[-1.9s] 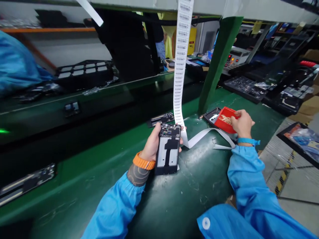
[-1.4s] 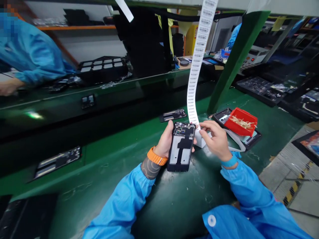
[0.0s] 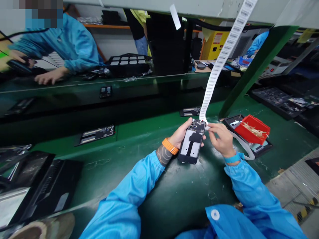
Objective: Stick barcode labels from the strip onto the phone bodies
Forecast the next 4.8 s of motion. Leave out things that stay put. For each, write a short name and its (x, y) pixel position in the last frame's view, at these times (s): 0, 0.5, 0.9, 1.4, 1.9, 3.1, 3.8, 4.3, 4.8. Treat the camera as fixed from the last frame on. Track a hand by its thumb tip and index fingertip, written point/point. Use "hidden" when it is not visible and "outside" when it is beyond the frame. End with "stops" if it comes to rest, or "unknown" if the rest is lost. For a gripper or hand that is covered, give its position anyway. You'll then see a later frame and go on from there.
black phone body with exposed circuit board: (192, 141) (167, 139) (173, 138) (168, 135) (158, 128) (173, 151) (173, 152) (176, 153) (180, 152)
long white barcode label strip: (219, 65) (213, 80) stops
small white sticker sheet: (213, 136) (213, 136) (213, 136) (187, 149) (184, 149) (190, 148) (189, 154) (195, 152) (195, 152)
small white barcode label: (207, 127) (180, 151) (172, 159) (170, 154) hidden hidden hidden hidden hidden
left hand: (191, 118)/(206, 129) (171, 121)/(175, 125) (179, 124)/(179, 127) (168, 121)/(170, 126) (141, 112)/(158, 113) (181, 134)/(188, 140) (182, 132)/(189, 140) (172, 125)/(191, 132) (170, 123)/(191, 128)
right hand: (211, 131)/(208, 132) (181, 149)/(185, 151) (172, 157)/(176, 160) (183, 145)/(189, 146) (187, 141)/(188, 142) (192, 139)/(190, 140) (192, 140)/(191, 142) (195, 138)/(194, 138) (195, 136)/(197, 141)

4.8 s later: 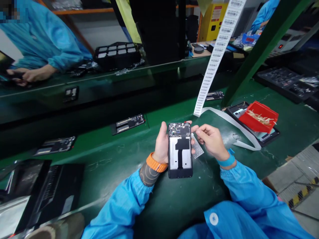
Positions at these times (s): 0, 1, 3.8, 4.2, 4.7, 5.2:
black phone body with exposed circuit board: (180, 149) (184, 155) hidden hidden hidden hidden
black phone body with exposed circuit board: (213, 96) (213, 96) (201, 85) (202, 121) (188, 133) (185, 138)
left hand: (166, 119)/(191, 122) (186, 123)/(191, 134) (199, 98)/(192, 90) (199, 140)/(194, 122) (192, 119)/(191, 119) (191, 119)/(196, 122)
right hand: (196, 130)/(198, 136) (183, 148)/(192, 152) (214, 126)/(211, 130) (200, 123)/(198, 118) (196, 130)/(196, 121) (194, 133)/(194, 134)

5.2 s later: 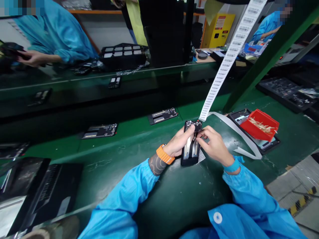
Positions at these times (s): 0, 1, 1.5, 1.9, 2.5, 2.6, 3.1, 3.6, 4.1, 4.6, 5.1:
black phone body with exposed circuit board: (191, 143) (193, 147) (188, 123) (193, 126) (195, 150) (197, 149) (200, 142) (174, 137) (174, 137) (161, 131) (176, 153)
long white barcode label strip: (228, 61) (228, 61) (228, 61) (228, 61) (232, 57) (235, 57) (218, 66) stops
small white sticker sheet: (201, 156) (201, 156) (201, 156) (201, 156) (201, 156) (201, 156) (201, 156) (201, 156) (201, 156) (195, 149) (194, 152)
small white barcode label: hidden hidden hidden hidden hidden (214, 127) (225, 126) (177, 161) (175, 161) hidden hidden
left hand: (196, 124)/(200, 127) (190, 122)/(198, 137) (192, 105)/(200, 113) (193, 103)/(211, 113) (183, 114)/(215, 129) (184, 116)/(216, 128) (181, 117)/(204, 123) (177, 123)/(182, 118) (174, 122)/(180, 122) (144, 115)/(158, 116) (181, 152)/(192, 140)
right hand: (198, 137)/(197, 138) (193, 140)/(192, 144) (269, 118)/(266, 120) (271, 117)/(270, 119) (217, 133)/(212, 131) (218, 133)/(213, 132) (227, 127)/(226, 127) (176, 159)/(181, 160) (175, 159)/(177, 163) (194, 140)/(191, 137) (197, 139)/(197, 142)

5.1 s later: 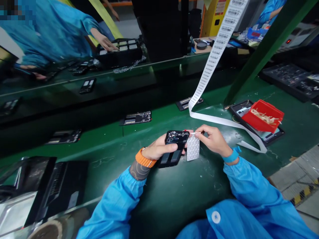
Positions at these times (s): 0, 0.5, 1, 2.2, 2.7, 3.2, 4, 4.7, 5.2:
black phone body with exposed circuit board: (173, 148) (174, 151) (174, 151) (186, 148) (188, 151) (182, 138) (182, 134) hidden hidden
black phone body with exposed circuit board: (188, 103) (188, 103) (188, 103) (188, 103) (188, 103) (188, 103) (188, 103) (188, 103) (242, 80)
small white sticker sheet: (193, 147) (193, 148) (195, 148) (192, 128) stops
left hand: (178, 147)/(190, 134) (185, 146)/(191, 140) (181, 131)/(188, 135) (177, 114)/(179, 118) (177, 116)/(178, 118) (173, 118)/(171, 117) (180, 122)/(183, 122) unknown
right hand: (196, 134)/(196, 136) (196, 134)/(194, 134) (197, 133)/(193, 135) (186, 138)/(191, 140) (186, 138)/(190, 140) (186, 139)/(191, 134) (184, 146)/(184, 148) (217, 123)/(217, 127) (213, 122)/(211, 126)

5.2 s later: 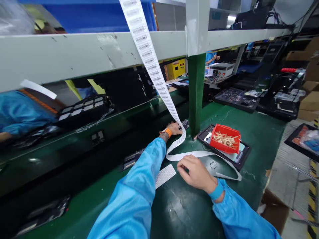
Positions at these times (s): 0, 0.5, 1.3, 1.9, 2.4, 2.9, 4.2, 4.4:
black phone body with exposed circuit board: (182, 125) (165, 167) (157, 191) (157, 193) (161, 196) (162, 198) (157, 196) (160, 194)
long white barcode label strip: (155, 72) (155, 72) (155, 72) (155, 72) (155, 72) (155, 72) (160, 100) (160, 104)
left hand: (187, 129)/(180, 124) (166, 188)/(152, 165) (150, 177)/(157, 173) (134, 170)/(156, 176) (140, 172)/(158, 182) (141, 167)/(162, 172) (138, 174)/(170, 174) (139, 166)/(170, 167)
right hand: (180, 167)/(179, 172) (163, 176)/(164, 159) (164, 183)/(158, 184) (164, 194)/(165, 200) (154, 197)/(147, 200) (162, 200)/(163, 206) (175, 170)/(171, 171) (176, 171)/(170, 174)

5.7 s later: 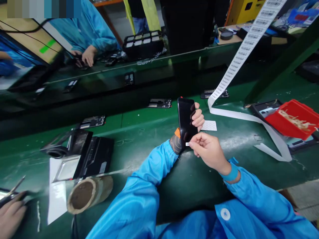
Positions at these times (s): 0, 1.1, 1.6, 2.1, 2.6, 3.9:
black phone body with exposed circuit board: (187, 122) (171, 80) hidden hidden hidden hidden
black phone body with exposed circuit board: (214, 94) (214, 94) (214, 94) (240, 69) (234, 121) (209, 118)
left hand: (193, 107)/(197, 107) (169, 85)/(171, 86) unknown
right hand: (188, 143)/(191, 146) (221, 119)/(218, 116) (212, 128)/(211, 126) (220, 122)/(217, 123) (219, 119)/(218, 113) (218, 129)/(220, 132)

